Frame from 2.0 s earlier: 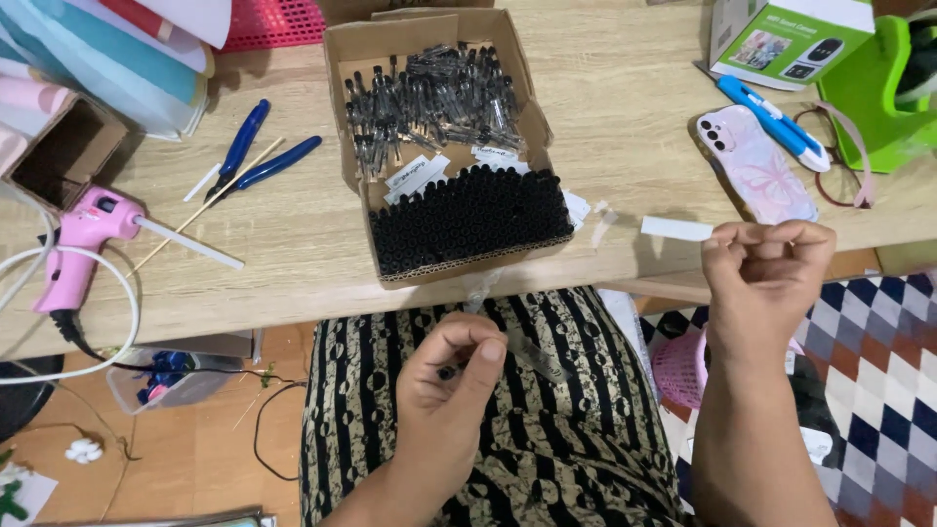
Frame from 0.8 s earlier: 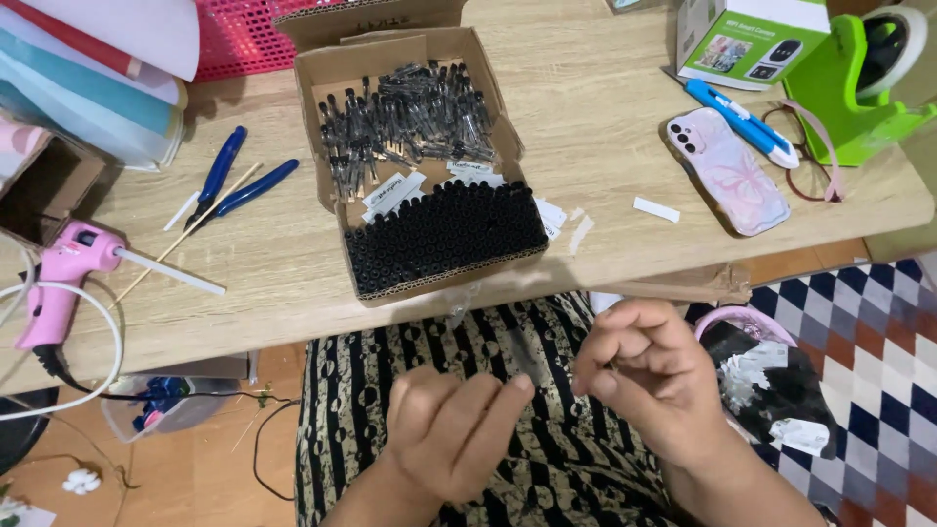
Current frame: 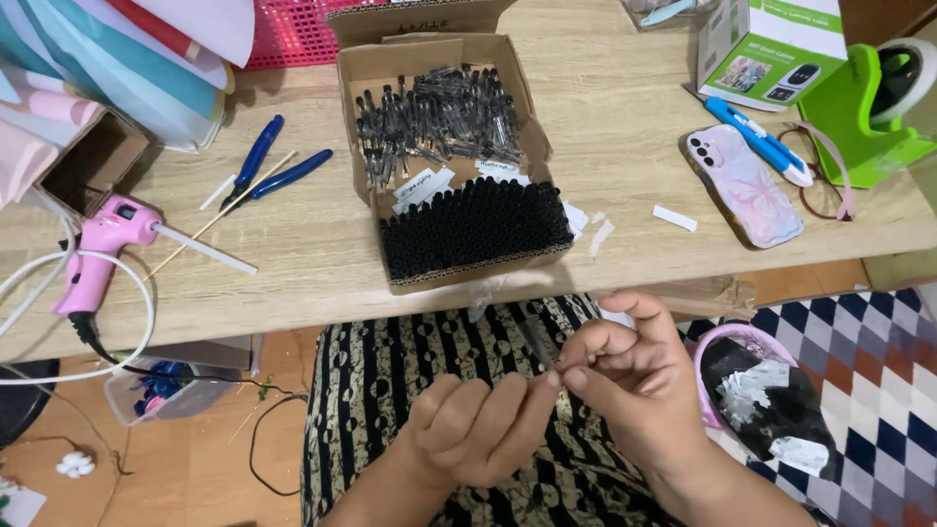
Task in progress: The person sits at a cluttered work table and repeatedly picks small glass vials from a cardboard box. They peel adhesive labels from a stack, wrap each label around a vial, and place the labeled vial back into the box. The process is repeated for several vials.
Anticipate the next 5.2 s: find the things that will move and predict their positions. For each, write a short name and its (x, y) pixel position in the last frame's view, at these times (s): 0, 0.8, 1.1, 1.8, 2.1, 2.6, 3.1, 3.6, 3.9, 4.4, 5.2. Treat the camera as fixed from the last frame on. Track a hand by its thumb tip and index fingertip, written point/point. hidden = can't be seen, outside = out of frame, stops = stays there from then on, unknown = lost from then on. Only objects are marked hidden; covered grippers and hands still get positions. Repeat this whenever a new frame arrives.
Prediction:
glass vial with black cap: hidden hidden (543, 357) (543, 338) (550, 348) (551, 347) (555, 349) (557, 351) (560, 347) (545, 337) (557, 349)
clear printed label: (537, 343) (556, 278) (603, 255) (579, 368) (570, 352) (563, 338) (563, 336) (563, 340) (563, 340) (548, 331) (557, 349)
left hand: (555, 392)/(551, 384) (538, 373)/(509, 295) (548, 375)/(542, 341) (542, 366)/(542, 349) (547, 371)/(546, 353) (550, 371)/(545, 351) (553, 375)/(547, 354) (557, 375)/(550, 360) (557, 374)/(548, 357) (541, 370)/(527, 340) (538, 379)/(509, 377)
right hand: (568, 375)/(603, 309) (529, 385)/(618, 291) (568, 359)/(671, 265) (587, 368)/(636, 270) (581, 356)/(627, 261) (570, 349)/(618, 257) (562, 354)/(611, 257) (560, 351)/(615, 256) (558, 348)/(614, 253) (564, 343)/(602, 252) (556, 357)/(558, 255)

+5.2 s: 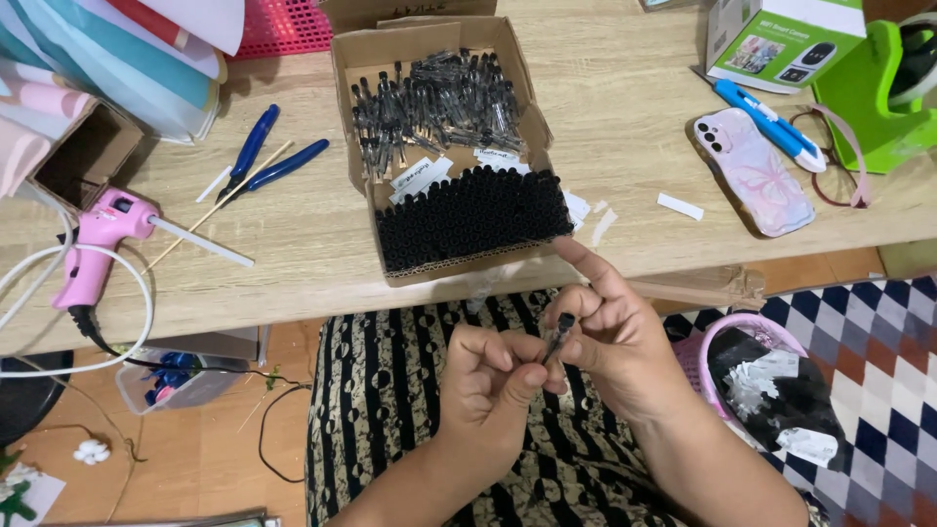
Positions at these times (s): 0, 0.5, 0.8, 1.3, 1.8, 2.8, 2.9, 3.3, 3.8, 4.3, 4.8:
glass vial with black cap: (556, 340) (562, 347) (572, 335) (568, 334) (579, 350) (548, 321) (548, 318) (543, 320) (566, 326) (588, 333) (596, 347)
clear printed label: (556, 340) (562, 347) (571, 337) (567, 335) (578, 352) (555, 324) (554, 321) (550, 323) (568, 328) (586, 336) (594, 350)
left hand: (536, 370)/(506, 368) (538, 374)/(519, 372) (565, 375)/(545, 349) (546, 358)/(552, 347) (553, 367)/(571, 375) (548, 336)/(534, 336) (550, 333)/(533, 337) (549, 333)/(532, 333) (560, 347)/(555, 344) (575, 359)/(579, 361) (584, 372)/(595, 392)
right hand: (555, 348)/(559, 243) (566, 360)/(545, 332) (573, 340)/(561, 327) (568, 344)/(554, 323) (572, 363)/(560, 340) (569, 342)/(587, 281) (568, 346)/(585, 282) (570, 348)/(590, 284) (582, 334)/(591, 273) (588, 344)/(597, 286) (586, 372)/(578, 273)

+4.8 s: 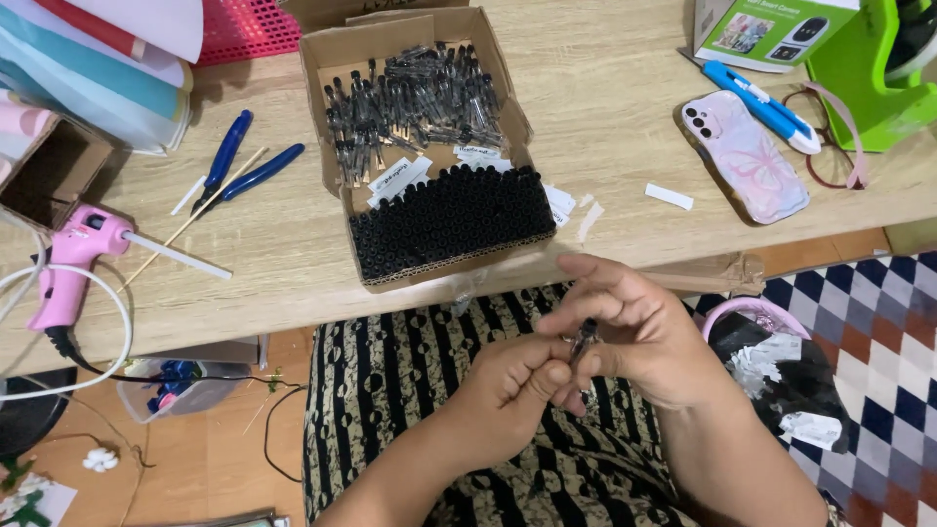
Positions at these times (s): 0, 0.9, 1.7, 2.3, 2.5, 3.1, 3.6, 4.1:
glass vial with black cap: (581, 343) (593, 331) (473, 89) (455, 66) hidden hidden hidden hidden
clear printed label: (580, 346) (592, 333) (474, 93) (456, 70) hidden hidden hidden hidden
left hand: (568, 369)/(582, 388) (575, 359)/(609, 381) (506, 318)/(538, 302) (496, 296)/(527, 293) (516, 322)/(531, 319) (537, 322)/(511, 271) (480, 367)/(476, 361) (366, 399)/(374, 403)
right hand: (573, 367)/(562, 267) (594, 339)/(605, 239) (476, 70)/(478, 41) (453, 43)/(460, 28) (488, 56)/(493, 46) (631, 260)/(583, 278) (658, 321)/(630, 267) (528, 374)/(515, 355)

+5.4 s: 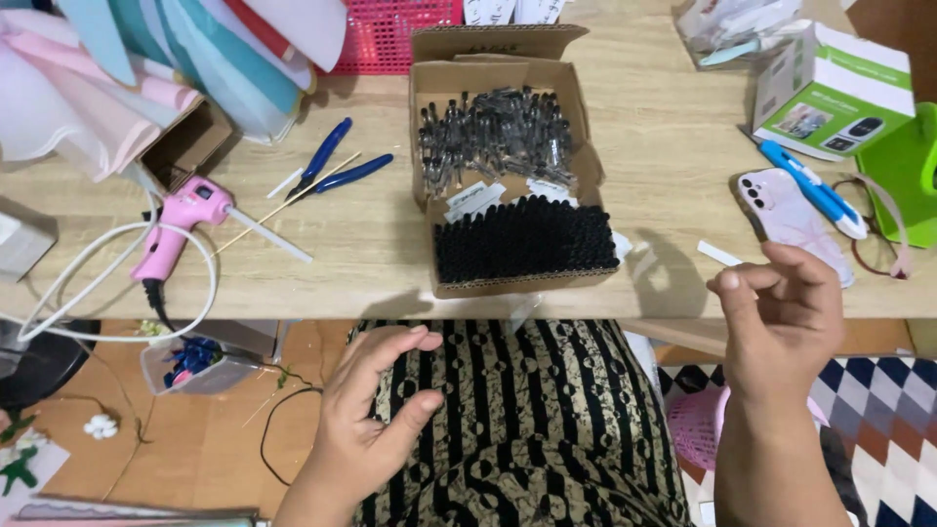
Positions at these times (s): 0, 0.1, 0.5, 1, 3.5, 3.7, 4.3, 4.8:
left hand: (437, 393)/(421, 334) (441, 372)/(430, 318) (418, 341)/(396, 302) (381, 253)/(324, 208) unknown
right hand: (729, 274)/(770, 253) (694, 269)/(724, 237) (646, 244)/(666, 204) (613, 160)/(611, 114) (555, 195)/(540, 210) (573, 221)/(547, 223) (561, 196)/(518, 201) (567, 213)/(545, 231)

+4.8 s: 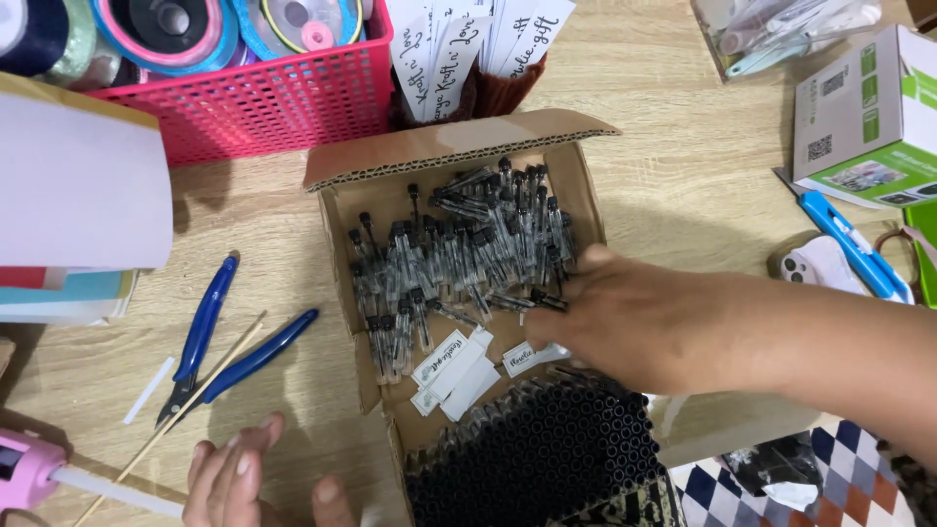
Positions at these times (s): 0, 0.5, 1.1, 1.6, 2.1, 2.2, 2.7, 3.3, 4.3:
glass vial with black cap: hidden hidden (496, 381) (538, 396) outside outside outside outside outside
printed label on white backing: hidden hidden hidden hidden hidden hidden (654, 391) (654, 391) outside
left hand: (319, 482)/(247, 462) (317, 480)/(251, 449) (313, 485)/(249, 454) (313, 495)/(274, 471) outside/(599, 517) outside/(569, 503) outside outside outside
right hand: (589, 365)/(553, 366) (564, 407)/(541, 389) (509, 397)/(494, 381) (588, 385)/(609, 374) outside (722, 381)/(755, 359) (721, 386)/(727, 358) (650, 361)/(657, 313) outside/(775, 522)

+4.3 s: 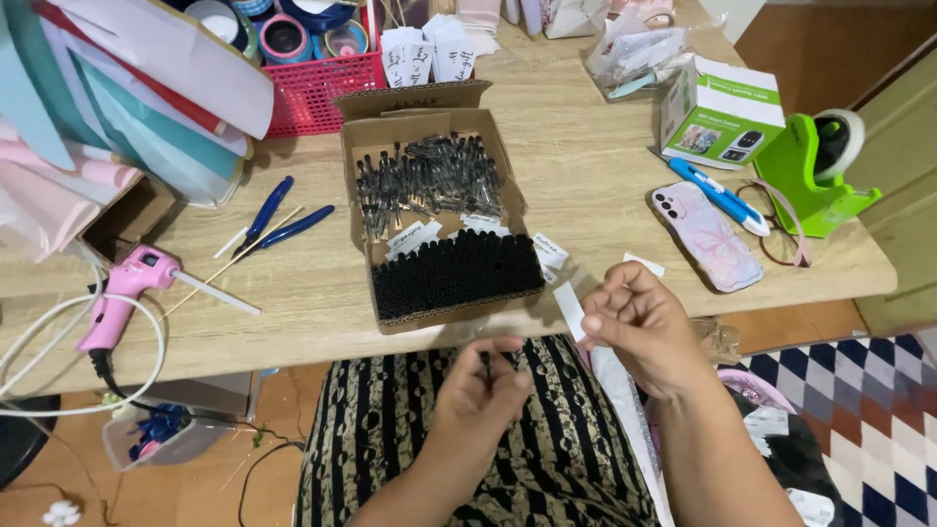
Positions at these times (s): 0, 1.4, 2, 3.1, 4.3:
glass vial with black cap: (485, 367) (486, 398) (487, 401) (489, 404) (459, 434)
printed label on white backing: (571, 310) (516, 375) (517, 378) (519, 388) (502, 398)
left hand: (527, 380)/(521, 349) (527, 387)/(527, 397) (531, 391)/(528, 399) (534, 400)/(533, 404) (517, 397)/(509, 400)
right hand: (587, 322)/(604, 293) (556, 401)/(588, 371) (552, 401)/(584, 371) (538, 423)/(571, 427) (537, 411)/(555, 369)

